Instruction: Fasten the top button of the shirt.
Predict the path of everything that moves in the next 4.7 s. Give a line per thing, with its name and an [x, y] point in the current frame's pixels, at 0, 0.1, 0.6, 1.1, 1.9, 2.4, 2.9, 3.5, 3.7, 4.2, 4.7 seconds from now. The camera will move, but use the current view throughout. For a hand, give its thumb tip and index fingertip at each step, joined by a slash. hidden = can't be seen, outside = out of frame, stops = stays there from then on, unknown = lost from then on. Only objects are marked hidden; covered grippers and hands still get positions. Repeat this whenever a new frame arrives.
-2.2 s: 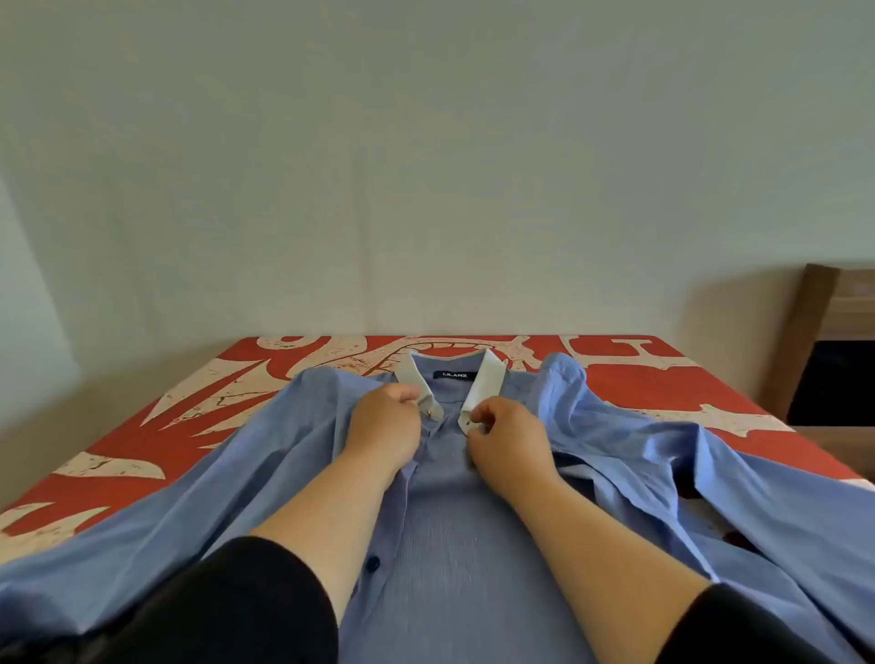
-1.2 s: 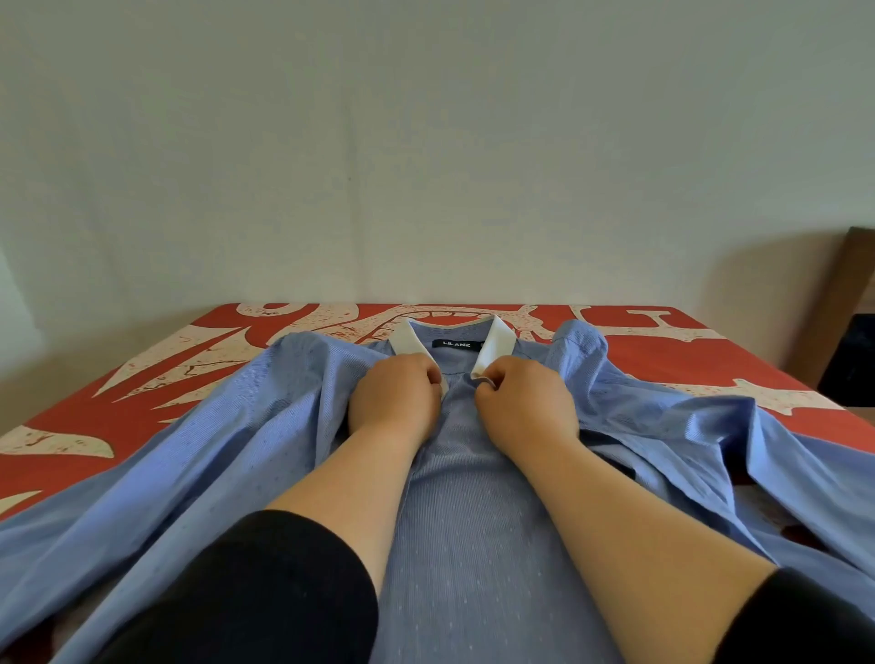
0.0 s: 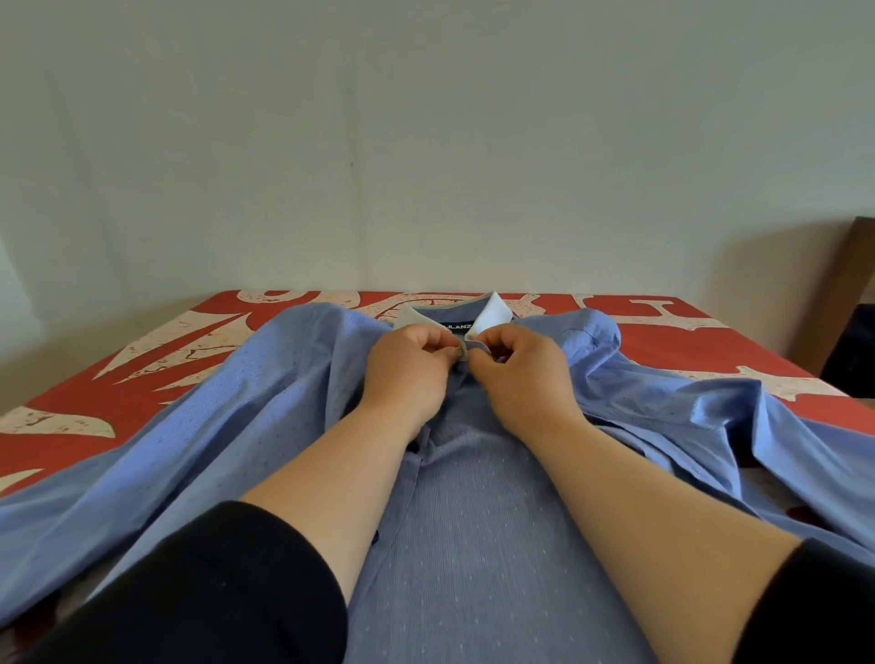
left hand: [454, 341]/[468, 340] [455, 342]/[467, 340] [459, 348]/[469, 348] [461, 357]/[472, 357] [462, 358]/[457, 351] [462, 356]/[457, 346] [460, 342]/[462, 335] [438, 353]/[478, 327] [430, 366]/[473, 353] [436, 363]/[458, 346] [434, 376]/[448, 393]
right hand: [472, 346]/[471, 357] [471, 346]/[469, 359] [466, 350]/[458, 364] [470, 361]/[459, 361] [464, 371]/[457, 377] [463, 367]/[460, 366] [471, 354]/[465, 332] [505, 361]/[505, 356] [513, 367]/[509, 376] [519, 378]/[516, 393] [525, 384]/[523, 391]

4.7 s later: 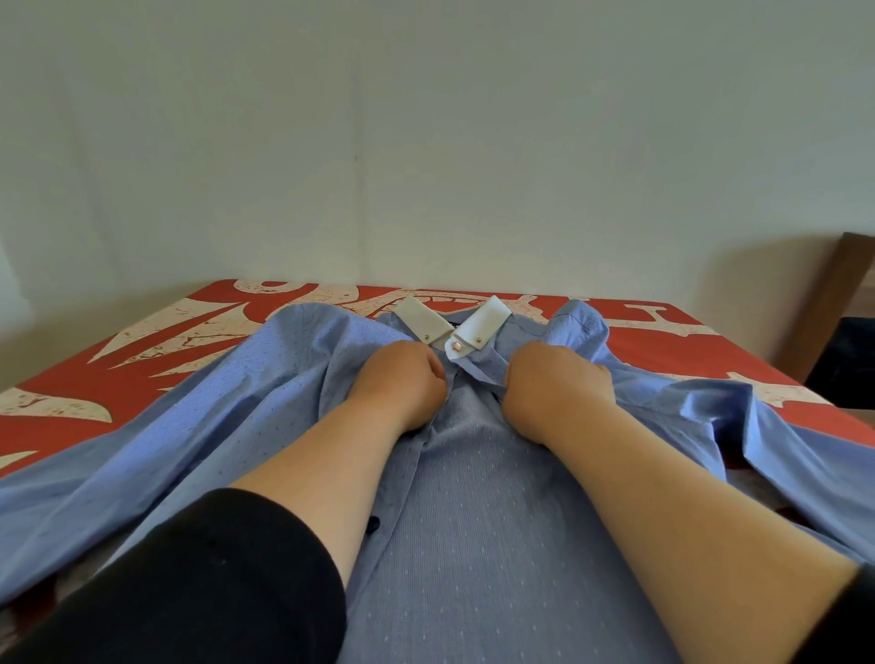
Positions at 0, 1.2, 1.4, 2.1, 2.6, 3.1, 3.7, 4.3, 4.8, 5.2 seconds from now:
blue shirt with white collar: [458, 489] [437, 484] [437, 486] stops
left hand: [435, 371]/[447, 388] [443, 363]/[449, 368] [445, 363]/[446, 368] [451, 373]/[462, 372] [456, 376]/[462, 371] [457, 375]/[461, 368] [472, 362]/[464, 372] [466, 365]/[460, 368] [455, 367]/[448, 364] [451, 367]/[445, 361]
right hand: [524, 382]/[523, 389] [467, 377]/[473, 396] [477, 362]/[482, 383] [473, 367]/[478, 386] [468, 356]/[476, 389] [468, 362]/[460, 376] [467, 375]/[459, 374] [461, 378]/[459, 378] [463, 378]/[460, 374] [460, 377]/[462, 370]

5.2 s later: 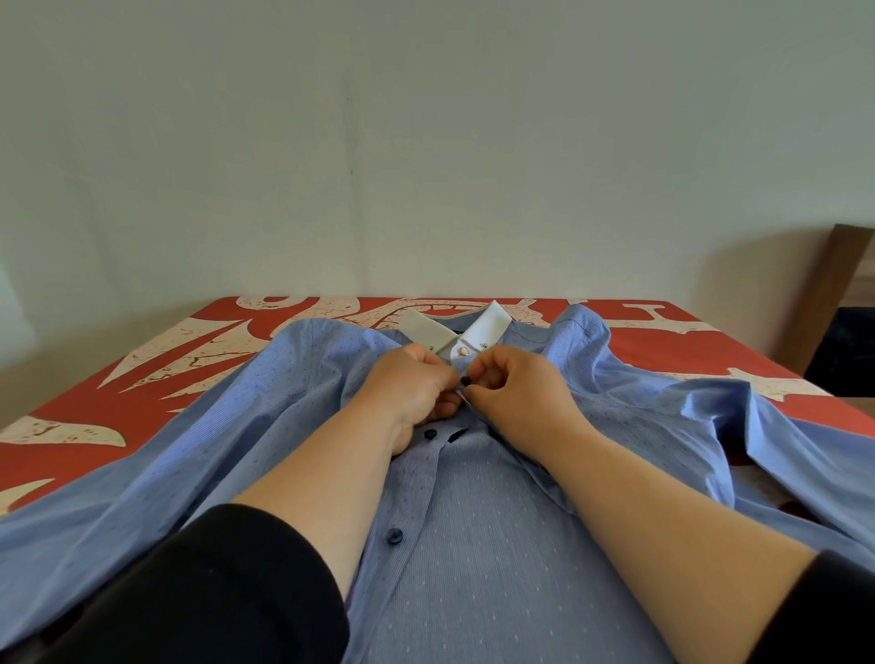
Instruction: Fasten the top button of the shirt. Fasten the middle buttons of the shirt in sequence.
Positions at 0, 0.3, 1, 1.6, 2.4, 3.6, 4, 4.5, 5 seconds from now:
blue shirt with white collar: [454, 496] [453, 496] [454, 496] [454, 496] [463, 504] [475, 535] [479, 524] stops
left hand: [455, 376]/[450, 371] [458, 375]/[457, 363] [463, 380]/[465, 362] [465, 385]/[477, 370] [460, 419]/[472, 406] [441, 434]/[453, 444] [476, 438]/[493, 448] [482, 444]/[495, 453] [477, 450]/[487, 450]
right hand: [465, 386]/[467, 379] [470, 384]/[458, 372] [475, 373]/[467, 378] [479, 376]/[470, 378] [484, 405]/[483, 415] [549, 428]/[564, 456] [531, 435]/[538, 459] [505, 426]/[526, 451] [498, 433]/[498, 444]

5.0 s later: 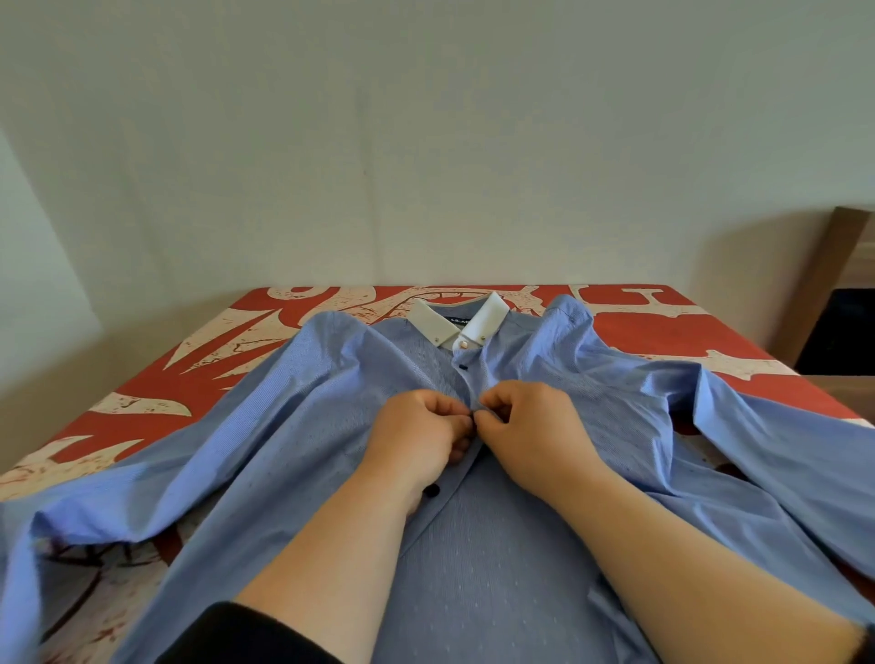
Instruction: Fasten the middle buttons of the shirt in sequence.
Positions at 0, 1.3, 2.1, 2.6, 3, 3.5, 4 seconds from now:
left hand: [466, 419]/[473, 419] [474, 410]/[465, 419] [460, 412]/[453, 412] [457, 411]/[452, 408] [456, 411]/[454, 397] [454, 408]/[458, 397] [442, 401]/[463, 390]
right hand: [482, 406]/[483, 415] [474, 423]/[466, 427] [466, 423]/[467, 422] [461, 423]/[469, 415] [465, 419]/[461, 410] [475, 412]/[469, 412] [463, 429]/[461, 412]

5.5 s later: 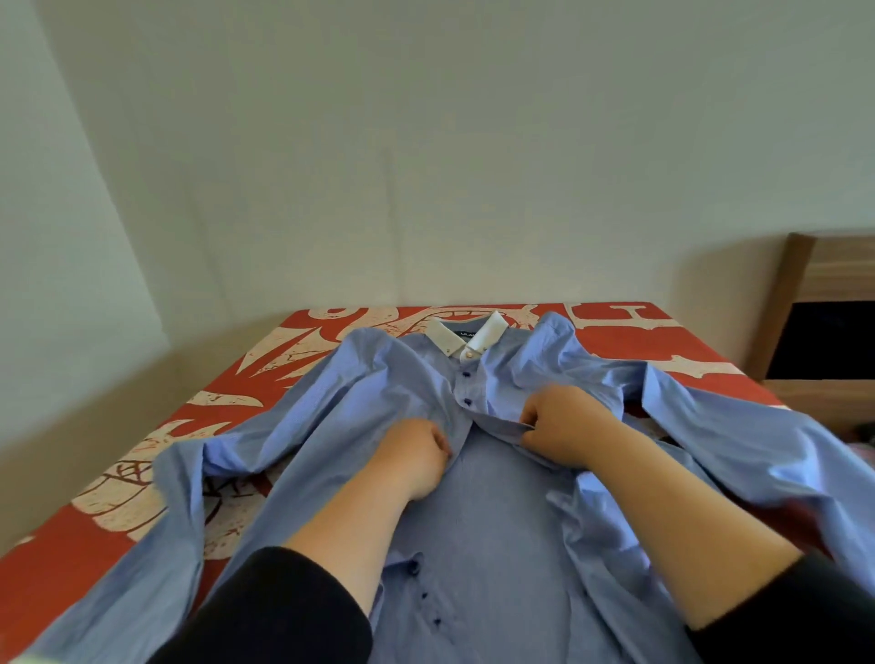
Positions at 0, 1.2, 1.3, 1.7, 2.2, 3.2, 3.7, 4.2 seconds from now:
blue shirt with white collar: [473, 463] [471, 485] stops
left hand: [436, 452]/[453, 461] [473, 440]/[482, 439] [473, 442]/[482, 441] [479, 448]/[483, 445] [475, 448]/[480, 444] [495, 437]/[482, 453] [474, 443]/[473, 449] [471, 442]/[468, 445]
right hand: [527, 429]/[551, 437] [492, 438]/[498, 451] [489, 440]/[495, 450] [489, 436]/[489, 444] [480, 440]/[486, 459] [486, 453]/[482, 449] [474, 455]/[481, 457] [472, 455]/[478, 454]

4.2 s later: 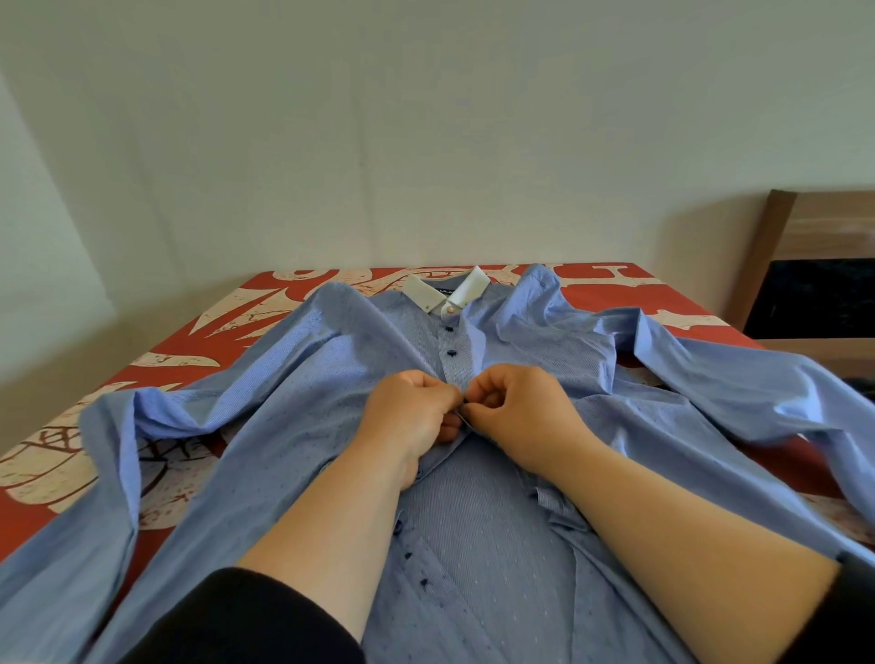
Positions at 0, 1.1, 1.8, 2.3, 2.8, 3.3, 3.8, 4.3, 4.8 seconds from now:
left hand: [456, 393]/[453, 396] [452, 393]/[448, 373] [460, 391]/[456, 362] [452, 389]/[465, 359] [446, 385]/[463, 371] [446, 374]/[466, 348] [436, 381]/[462, 338] [419, 394]/[438, 353] [412, 429]/[439, 440]
right hand: [458, 407]/[465, 404] [453, 408]/[463, 401] [467, 398]/[462, 387] [464, 394]/[463, 382] [456, 387]/[460, 382] [451, 406]/[458, 382] [443, 440]/[468, 419] [443, 457]/[480, 438] [464, 442]/[495, 455]

